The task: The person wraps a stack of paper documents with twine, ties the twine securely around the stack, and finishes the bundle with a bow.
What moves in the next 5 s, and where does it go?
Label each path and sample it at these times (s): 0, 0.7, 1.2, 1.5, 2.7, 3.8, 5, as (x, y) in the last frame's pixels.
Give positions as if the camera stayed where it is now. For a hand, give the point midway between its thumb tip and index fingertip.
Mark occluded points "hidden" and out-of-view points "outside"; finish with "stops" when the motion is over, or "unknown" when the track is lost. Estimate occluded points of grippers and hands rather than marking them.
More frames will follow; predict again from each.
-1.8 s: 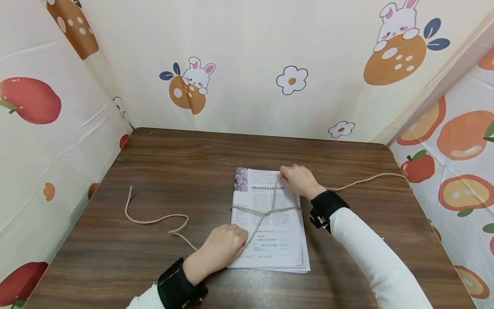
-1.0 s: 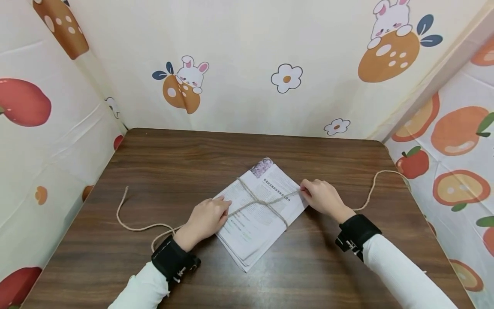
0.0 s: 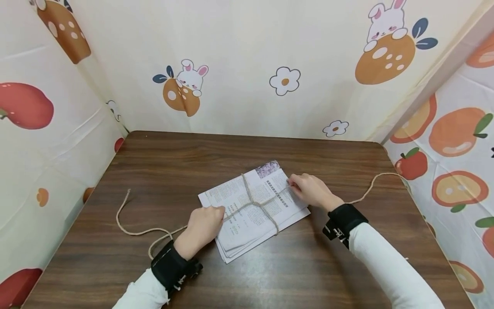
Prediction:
left hand: (219, 220) (216, 216) (220, 204) (220, 202) (216, 194) stops
right hand: (292, 188) (295, 194) (304, 206) (305, 209) (305, 199) (303, 200) (304, 195)

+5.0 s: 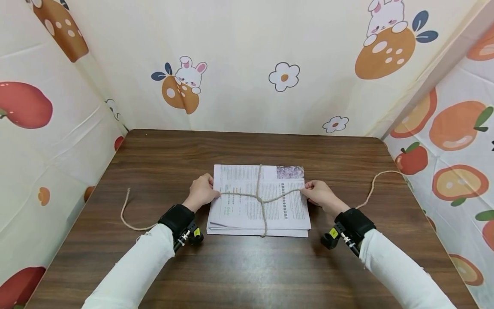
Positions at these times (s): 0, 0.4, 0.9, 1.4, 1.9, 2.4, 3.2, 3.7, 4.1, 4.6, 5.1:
stack of printed papers: (259, 200) (260, 184) (262, 162) (264, 196) (261, 211) stops
length of beige twine: (260, 199) (260, 186) (263, 165) (267, 196) (266, 211) stops
left hand: (215, 191) (214, 174) (211, 159) (216, 193) (209, 214) (207, 213) (187, 210) (184, 211) (173, 215) (157, 221) (169, 209)
right hand: (304, 191) (308, 176) (312, 165) (315, 198) (311, 220) (313, 220) (319, 221) (319, 222) (316, 218) (308, 215) (296, 214)

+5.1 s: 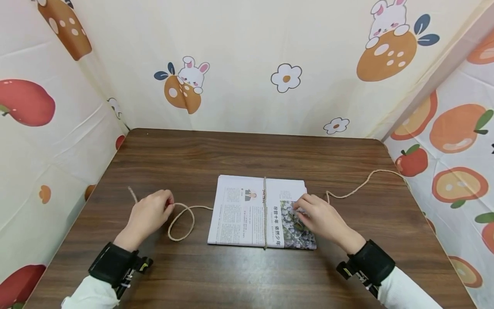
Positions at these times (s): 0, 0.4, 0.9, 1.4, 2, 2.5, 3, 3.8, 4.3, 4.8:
length of beige twine: (266, 212) (266, 212) (265, 212) (265, 212) (266, 210) (265, 199) (265, 193) (265, 200) (265, 209) (265, 209)
left hand: (170, 208) (199, 194) (236, 188) (251, 188) (254, 189) (235, 196) (230, 204) (226, 211) stops
right hand: (296, 214) (280, 207) (263, 198) (258, 193) (262, 189) (278, 173) (304, 163) (324, 175) (323, 187) (336, 183)

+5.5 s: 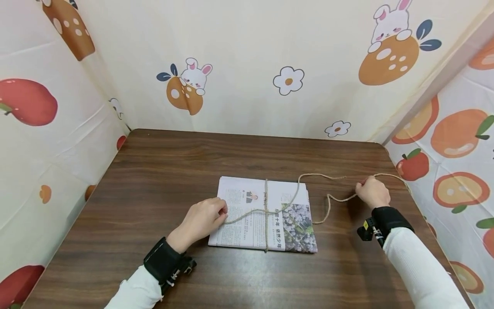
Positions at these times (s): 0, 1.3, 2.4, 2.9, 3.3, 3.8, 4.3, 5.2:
left hand: (224, 216) (225, 217) (226, 217) (231, 213) (241, 199) (257, 190) (251, 191) (245, 188)
right hand: (365, 186) (380, 184) (381, 153) (347, 147) (315, 152) (291, 166) (288, 171) (282, 179)

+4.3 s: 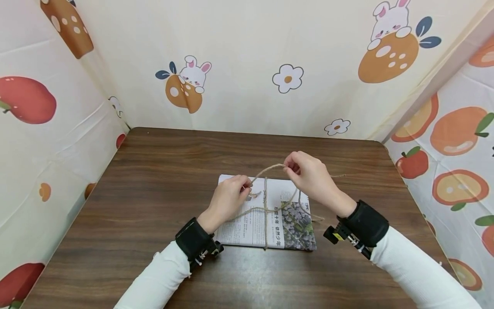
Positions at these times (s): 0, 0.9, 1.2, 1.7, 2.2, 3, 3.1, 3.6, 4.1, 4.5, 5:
left hand: (250, 189) (244, 186) (244, 188) (249, 194) (256, 201) (254, 204) (253, 201) (265, 214) (274, 222) (273, 220) (271, 218)
right hand: (287, 169) (282, 177) (280, 191) (276, 212) (275, 218) (279, 221) (279, 221) (282, 222) (282, 218) (284, 214) (299, 192)

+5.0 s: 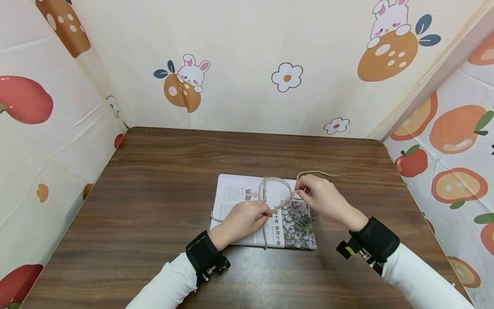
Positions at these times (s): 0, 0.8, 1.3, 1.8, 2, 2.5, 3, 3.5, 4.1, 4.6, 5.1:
length of beige twine: (270, 209) (267, 208) (261, 206) (259, 204) (260, 202) (261, 200) (265, 201) stops
left hand: (270, 218) (264, 216) (251, 216) (239, 224) (234, 228) (220, 235) (210, 215) (195, 194) (246, 215) (257, 219) (248, 227)
right hand: (299, 192) (297, 194) (298, 198) (306, 190) (308, 188) (309, 185) (306, 189) (301, 190) (294, 196) (293, 199) (295, 195)

